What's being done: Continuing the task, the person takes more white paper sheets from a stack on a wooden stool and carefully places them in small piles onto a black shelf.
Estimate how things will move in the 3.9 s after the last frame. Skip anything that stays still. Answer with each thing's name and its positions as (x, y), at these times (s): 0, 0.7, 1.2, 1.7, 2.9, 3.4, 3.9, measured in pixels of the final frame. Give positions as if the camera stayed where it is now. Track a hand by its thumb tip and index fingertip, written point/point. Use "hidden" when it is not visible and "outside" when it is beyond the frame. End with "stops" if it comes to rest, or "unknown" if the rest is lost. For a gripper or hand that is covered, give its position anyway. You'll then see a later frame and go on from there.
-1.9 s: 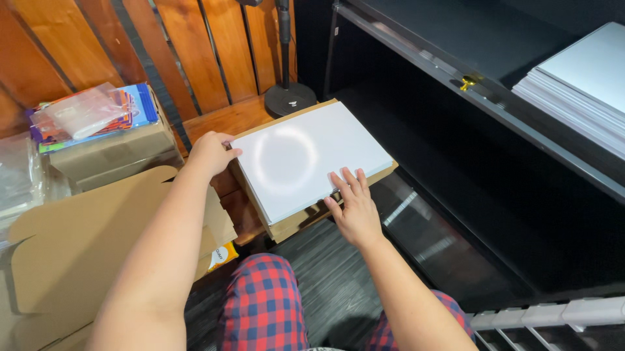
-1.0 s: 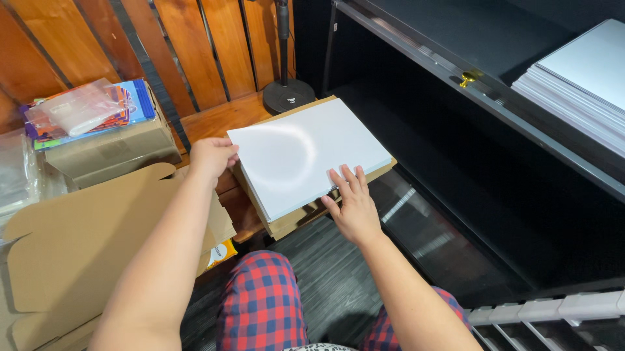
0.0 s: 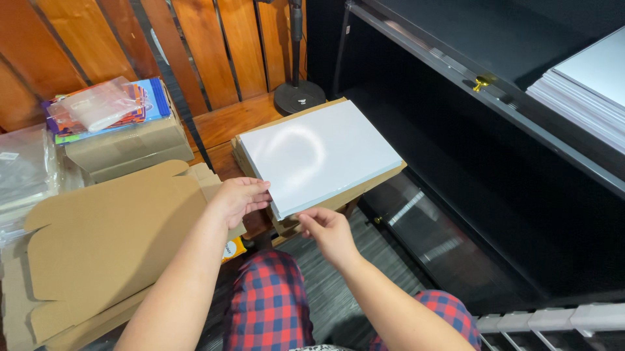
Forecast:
white paper sheet: (319, 156) (319, 154) (327, 163) (345, 159) (358, 155) (365, 112) (531, 41)
left hand: (271, 183)/(266, 186) (273, 182)/(267, 184) (267, 176)/(265, 181) (281, 188)/(275, 177) (306, 185)/(300, 167) (301, 160)/(297, 123) (444, 90)/(441, 39)
right hand: (299, 218)/(297, 214) (290, 202)/(291, 213) (325, 220)/(330, 228) (382, 214)/(383, 222) (403, 199)/(408, 183) (426, 169)/(432, 145) (597, 126)/(611, 93)

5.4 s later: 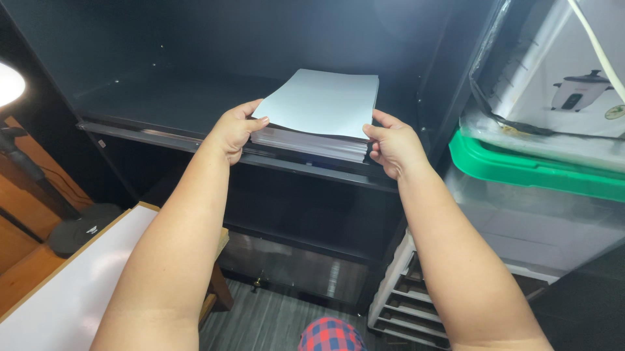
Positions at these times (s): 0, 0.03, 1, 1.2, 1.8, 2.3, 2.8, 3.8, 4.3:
left hand: (273, 120)/(266, 100) (274, 120)/(266, 100) (273, 121)/(264, 111) (273, 121)/(264, 112) (271, 123)/(261, 114) (268, 141)/(270, 118) (275, 147)/(271, 121) (248, 209)/(236, 173) (91, 349)/(80, 332)
right hand: (364, 127)/(372, 114) (364, 127)/(372, 114) (365, 132)/(369, 125) (365, 132)/(369, 124) (365, 130)/(371, 121) (360, 141)/(356, 135) (361, 140)/(366, 133) (364, 151)/(366, 137) (256, 209)/(249, 208)

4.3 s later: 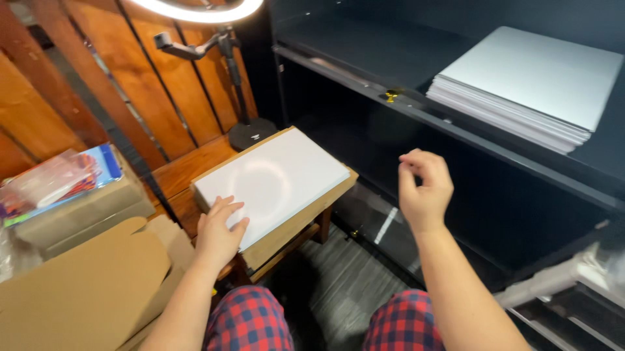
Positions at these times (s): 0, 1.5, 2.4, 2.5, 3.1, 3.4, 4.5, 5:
left hand: (248, 221)/(243, 206) (246, 232)/(245, 219) (210, 188)/(202, 179) (211, 189)/(203, 179) (209, 183)/(198, 175) (216, 197)/(216, 199) (240, 219)/(238, 225) (227, 202)/(224, 202)
right hand: (407, 162)/(403, 158) (295, 235)/(286, 212) (296, 237)/(287, 213) (295, 236)/(287, 213) (295, 235)/(287, 212) (293, 235)/(286, 212) (252, 222)/(254, 236) (252, 227)/(258, 241)

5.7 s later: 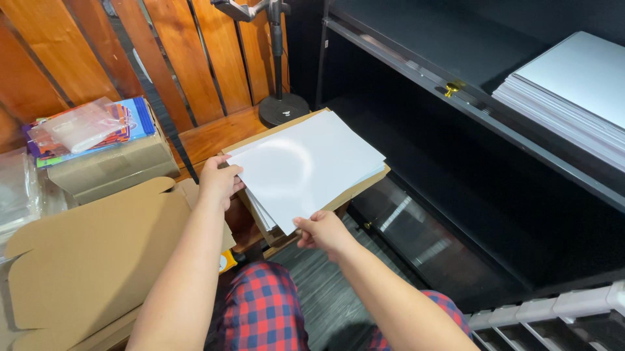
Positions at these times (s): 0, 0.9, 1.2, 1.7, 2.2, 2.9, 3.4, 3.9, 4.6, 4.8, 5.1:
white paper sheet: (306, 168) (328, 163) (327, 162) (328, 157) (334, 108) (504, 54) (580, 62) (583, 67) (573, 80) stops
left hand: (242, 169)/(228, 157) (292, 200)/(277, 185) (295, 201)/(283, 189) (293, 194)/(284, 174) (290, 167)/(281, 123) (459, 75)/(457, 44) (534, 64)/(530, 37) (542, 68)/(542, 44) (525, 78)/(523, 63) (519, 78)/(517, 63) (516, 82)/(512, 68)
right hand: (295, 219)/(303, 231) (380, 192)/(380, 197) (379, 196)/(381, 192) (383, 190)/(387, 178) (407, 154)/(410, 136) (607, 122)/(615, 108) outside outside outside outside outside

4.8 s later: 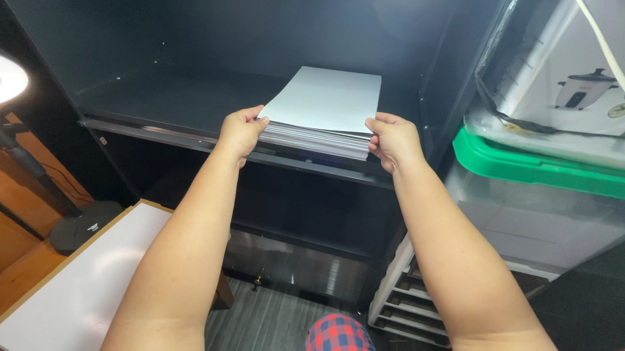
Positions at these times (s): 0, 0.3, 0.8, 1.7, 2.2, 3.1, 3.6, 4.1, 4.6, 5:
left hand: (269, 118)/(263, 107) (266, 123)/(260, 112) (282, 162)/(266, 116) (231, 224)/(217, 191) (113, 310)/(102, 294) (123, 312)/(116, 292) (122, 313)/(113, 292) (117, 313)/(110, 296) (134, 350)/(108, 313) outside/(103, 343)
right hand: (367, 121)/(374, 117) (368, 126)/(379, 118) (362, 140)/(362, 134) (366, 142)/(365, 138) (237, 209)/(232, 206) (147, 312)/(141, 297) (142, 329)/(140, 296) (145, 327)/(148, 288) (144, 323)/(148, 290) (140, 325)/(150, 293)

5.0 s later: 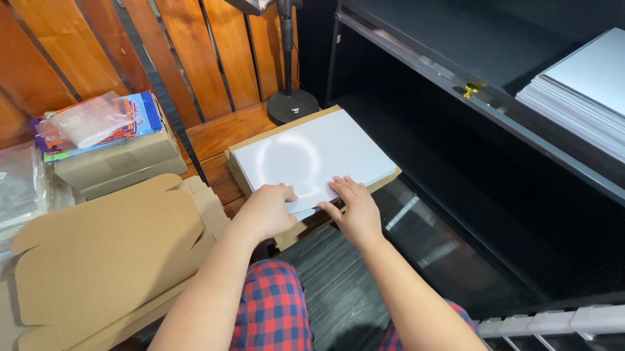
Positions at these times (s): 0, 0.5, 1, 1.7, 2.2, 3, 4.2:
white paper sheet: (314, 161) (315, 163) (315, 163) (314, 165) (314, 162) (317, 169) (333, 164)
left hand: (295, 221)/(294, 202) (278, 218)/(289, 209) (272, 219)/(275, 211) (241, 159)/(235, 149) (240, 147)/(239, 142) (238, 172)/(242, 174) (291, 209)/(280, 194)
right hand: (318, 205)/(330, 186) (302, 212)/(300, 219) (288, 211)/(293, 221) (290, 213)/(293, 221) (289, 211)/(293, 220) (324, 219)/(326, 232) (386, 196)/(387, 196)

